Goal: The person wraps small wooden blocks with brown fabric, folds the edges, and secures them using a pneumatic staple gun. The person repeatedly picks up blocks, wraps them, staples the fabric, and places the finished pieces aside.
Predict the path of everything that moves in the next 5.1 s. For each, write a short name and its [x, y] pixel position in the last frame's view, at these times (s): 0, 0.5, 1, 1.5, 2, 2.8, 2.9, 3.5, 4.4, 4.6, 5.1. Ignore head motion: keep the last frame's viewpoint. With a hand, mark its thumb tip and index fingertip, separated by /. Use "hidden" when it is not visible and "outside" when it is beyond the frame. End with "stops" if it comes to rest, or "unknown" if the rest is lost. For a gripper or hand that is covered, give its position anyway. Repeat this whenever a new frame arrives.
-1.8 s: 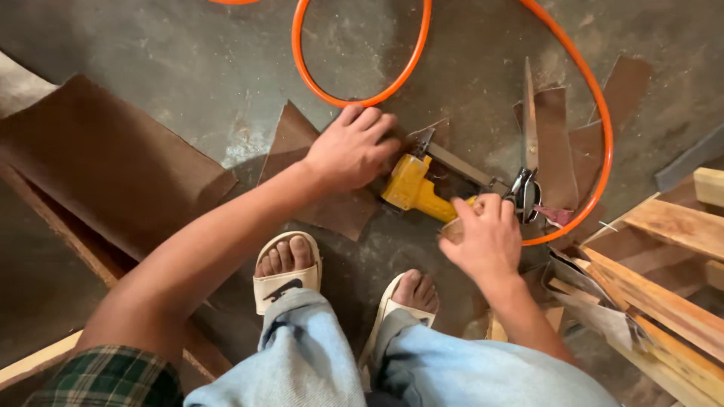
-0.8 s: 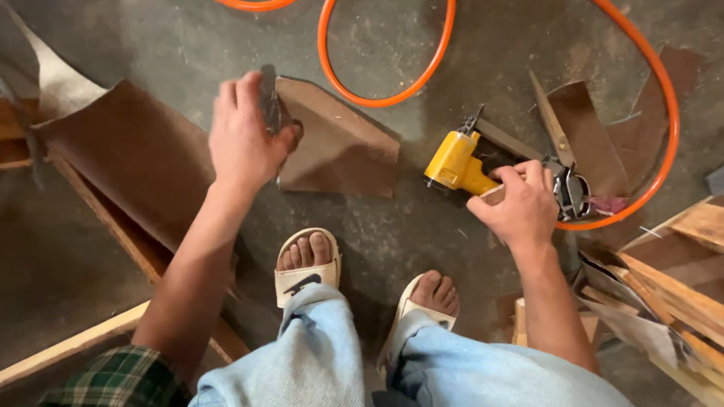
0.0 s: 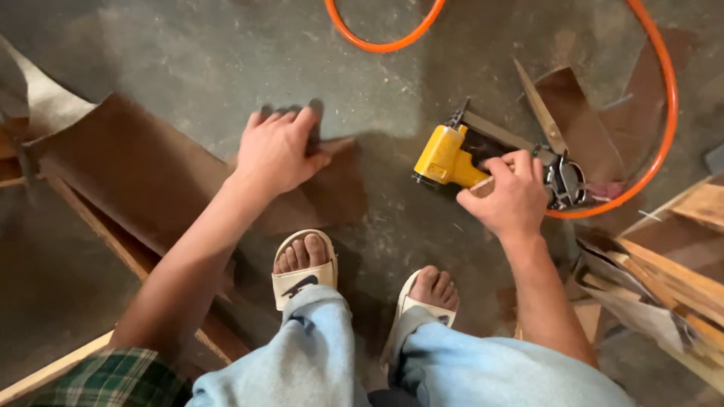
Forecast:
yellow pneumatic staple gun: [466, 158] [466, 158] [466, 158] [466, 158] [466, 158] [466, 158] [466, 158] [466, 158] [344, 141] [364, 140] [449, 150]
orange air hose: [664, 57] [664, 57] [664, 57] [664, 57] [664, 57] [664, 57] [664, 57] [664, 57] [519, 7] [532, 16] [595, 51]
small wooden block: [485, 185] [497, 186] [412, 85] [313, 139] [319, 141] [336, 143] [336, 142] [345, 142] [327, 147] [336, 143] [346, 140]
brown fabric piece with beige back: [317, 187] [319, 144] [334, 138] [339, 135] [337, 137] [335, 141] [333, 140] [344, 140] stops
left hand: [323, 155]/[316, 129] [353, 162]/[345, 113] [306, 161]/[291, 112] [314, 184]/[286, 115] [313, 183]/[285, 112] [316, 176]/[320, 131] [317, 176]/[321, 131] [334, 169]/[334, 143] [339, 191]/[334, 176] [343, 201]/[337, 192] [333, 165]/[333, 131]
right hand: [460, 184]/[478, 159] [466, 184]/[500, 138] [385, 109]/outside [322, 174]/[272, 107] [320, 167]/[277, 97] unknown

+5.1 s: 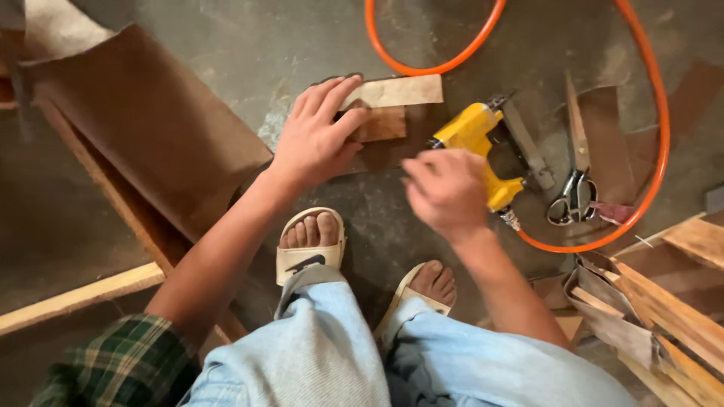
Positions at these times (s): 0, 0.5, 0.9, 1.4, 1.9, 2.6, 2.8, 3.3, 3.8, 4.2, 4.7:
yellow pneumatic staple gun: [489, 150] [489, 150] [489, 150] [483, 135] [422, 139] [481, 123] stops
orange air hose: [654, 74] [654, 74] [654, 74] [642, 71] [644, 51] [649, 185] stops
small wooden block: [378, 121] [379, 121] [382, 120] [378, 90] [378, 99] [372, 123] [362, 153] [339, 178] [338, 190] hidden hidden
brown fabric piece with beige back: [376, 116] [376, 116] [377, 113] [378, 92] [376, 102] [375, 122] [362, 153] [340, 172] [339, 187] [343, 196] [368, 128]
left hand: [356, 144]/[367, 110] [366, 178]/[372, 116] [374, 142]/[375, 120] [377, 116]/[358, 102] [366, 115]/[353, 102] [348, 120]/[344, 100] [336, 149]/[334, 133] [316, 169]/[322, 151] [322, 167]/[328, 158] [330, 209]/[351, 146] [369, 148]/[377, 105]
right hand: [413, 181]/[412, 164] [386, 167]/[390, 163] [414, 135]/[431, 125] [469, 168]/[495, 141] [422, 180]/[432, 149] [386, 163]/[397, 136] [377, 159]/[391, 144] [366, 170]/[366, 156] [362, 162]/[352, 147] [357, 170]/[354, 167] [447, 158]/[467, 139]

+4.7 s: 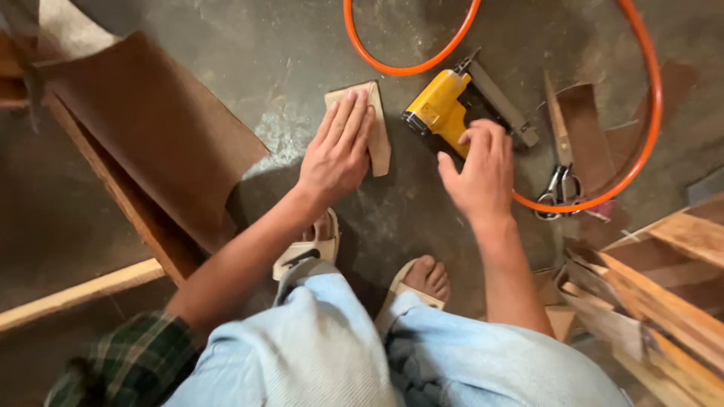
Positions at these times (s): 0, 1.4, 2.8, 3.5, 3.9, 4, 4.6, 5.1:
yellow pneumatic staple gun: [458, 113] [410, 115] [470, 147] [470, 147] [470, 147] [470, 147] [459, 128] [398, 154]
orange air hose: [650, 62] outside [522, 218] [522, 218] [522, 218] [522, 218] [574, 47] [526, 25]
small wooden block: hidden [364, 133] [336, 187] [333, 186] hidden hidden hidden hidden
brown fabric piece with beige back: [360, 128] [364, 132] [335, 175] [332, 184] [340, 195] [338, 194] [349, 144] [348, 142]
left hand: [361, 148]/[368, 106] [370, 192]/[373, 167] [307, 192]/[315, 163] [309, 172]/[320, 158] [332, 218]/[343, 148] [338, 213]/[343, 149] [344, 173]/[350, 133] [342, 182]/[352, 146]
right hand: [437, 157]/[455, 139] [401, 150]/[421, 106] [359, 191]/[363, 169] [355, 165]/[347, 158] [346, 176]/[346, 168] [345, 190]/[345, 175] [448, 162]/[470, 128] [393, 183]/[400, 187]

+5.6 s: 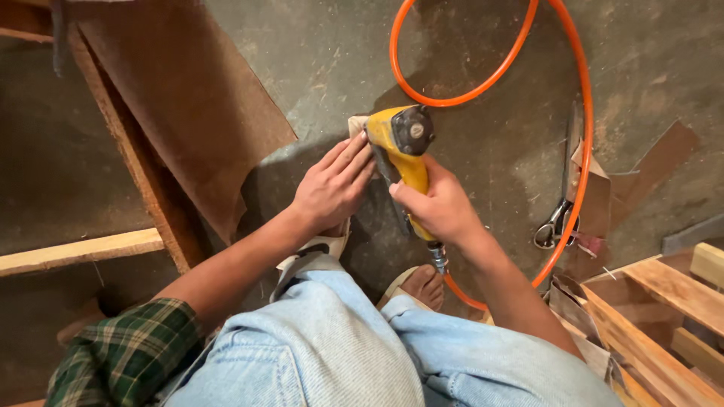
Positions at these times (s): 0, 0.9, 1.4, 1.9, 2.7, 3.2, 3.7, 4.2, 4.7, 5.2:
yellow pneumatic staple gun: [407, 158] [479, 190] [479, 190] [479, 190] [479, 190] [479, 190] [479, 190] [479, 190] [479, 190] [473, 225]
orange air hose: [583, 68] [651, 114] [651, 114] [651, 114] [651, 114] [651, 114] [673, 96] outside outside outside
brown fabric piece with beige back: [362, 136] [442, 239] outside hidden hidden hidden hidden hidden hidden hidden
small wooden block: [523, 350] [523, 350] [523, 350] [523, 350] [514, 343] [455, 262] [367, 141] [431, 126] [403, 109] [382, 105]
brown fabric piece with beige back: hidden [576, 371] [576, 371] [576, 371] [576, 371] [581, 159] [352, 117] [414, 100] [410, 107] [404, 113]
left hand: [358, 185]/[373, 155] [420, 217]/[422, 198] [453, 259]/[433, 281] [395, 211]/[393, 202] [354, 209]/[364, 186] [427, 195]/[429, 146] [366, 184]/[371, 144] [415, 151]/[446, 105] [391, 144]/[408, 76] [337, 148]/[346, 73]
right hand: [398, 187]/[397, 159] [442, 255]/[456, 222] outside outside [495, 344]/[524, 348] [552, 263]/[591, 212] [419, 105]/[422, 61] [558, 58]/[591, 30] [449, 190]/[470, 182] [467, 244]/[483, 230]

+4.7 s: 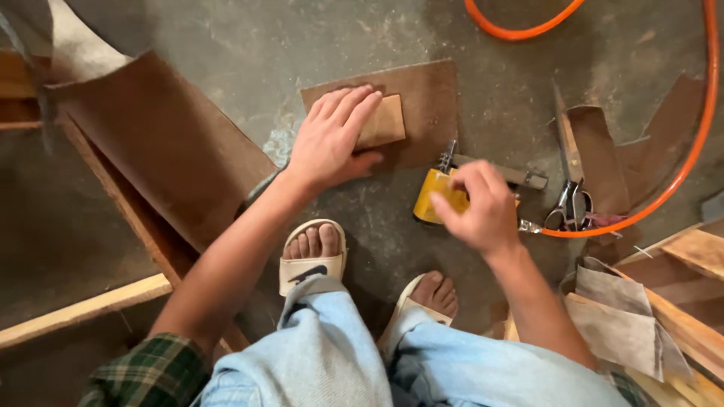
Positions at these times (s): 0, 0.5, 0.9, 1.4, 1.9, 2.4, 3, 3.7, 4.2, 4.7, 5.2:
yellow pneumatic staple gun: [455, 194] [465, 226] stops
large black-handled scissors: [570, 167] [570, 167] [570, 169] [487, 235] [430, 244] [426, 219] [432, 190] [438, 177] [436, 158] [440, 155] [452, 150]
orange air hose: [713, 45] [688, 74] outside stops
small wooden block: [377, 122] [356, 122] stops
brown fabric piece with beige back: [385, 119] [383, 125] [362, 121] [362, 121] [362, 121] [359, 123] [363, 120] [366, 120] [364, 119] [359, 118] [354, 121]
left hand: [373, 158]/[372, 90] [323, 170]/[316, 99] [324, 163]/[299, 85] [309, 167]/[285, 91] [309, 171]/[283, 98] [310, 171]/[284, 97] [316, 171]/[290, 96] [320, 171]/[295, 95] [320, 172]/[293, 95] [319, 175]/[290, 99] [317, 175]/[288, 98]
right hand: [440, 193]/[460, 181] [474, 245]/[488, 227] [556, 213]/[585, 191] [510, 265]/[480, 255] [435, 289]/[427, 275] [429, 269]/[423, 266] [429, 247]/[434, 253] [428, 227]/[442, 237] [430, 205]/[444, 216] [438, 202]/[454, 214] [455, 199]/[465, 207]

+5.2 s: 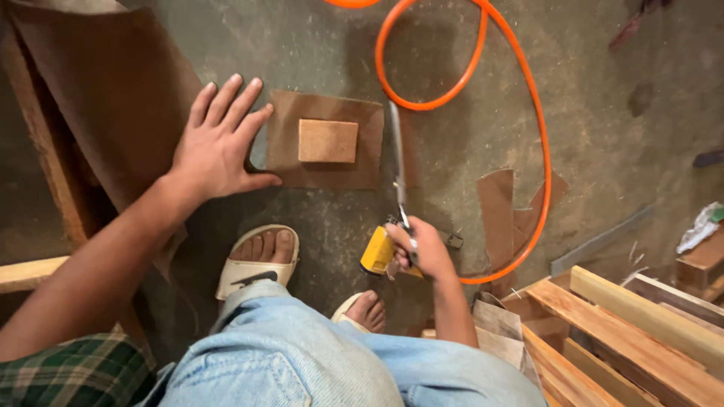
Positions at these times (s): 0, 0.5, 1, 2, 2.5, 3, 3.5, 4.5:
yellow pneumatic staple gun: [398, 251] [398, 251] [398, 251] [398, 251] [398, 251] [398, 252] [401, 160] [433, 223]
large black-handled scissors: [399, 187] [495, 189] [490, 204] stops
orange air hose: [532, 81] [532, 81] [532, 81] [532, 81] [532, 81] [532, 81] [544, 106] [580, 169]
small wooden block: [328, 141] [345, 144] [355, 150] [357, 149] [356, 154] [356, 153] [353, 165] [353, 157]
brown fabric piece with beige back: [326, 141] [335, 144] [348, 148] [353, 149] [354, 157] [359, 153] [350, 159] [349, 154]
narrow brown fabric strip: [409, 147] [462, 144] stops
left hand: [277, 182]/[268, 103] [337, 168]/[359, 120] [336, 170]/[362, 112] [325, 177]/[331, 101] [340, 171]/[354, 144] [330, 173]/[347, 150] [320, 202]/[339, 170] [328, 170]/[344, 159]
right hand: [391, 229]/[397, 238] [448, 216]/[468, 198] [371, 188]/[391, 140] [374, 128]/[379, 114] [360, 125]/[361, 117] [400, 280]/[410, 259] [391, 192]/[399, 173] [399, 235]/[419, 216]

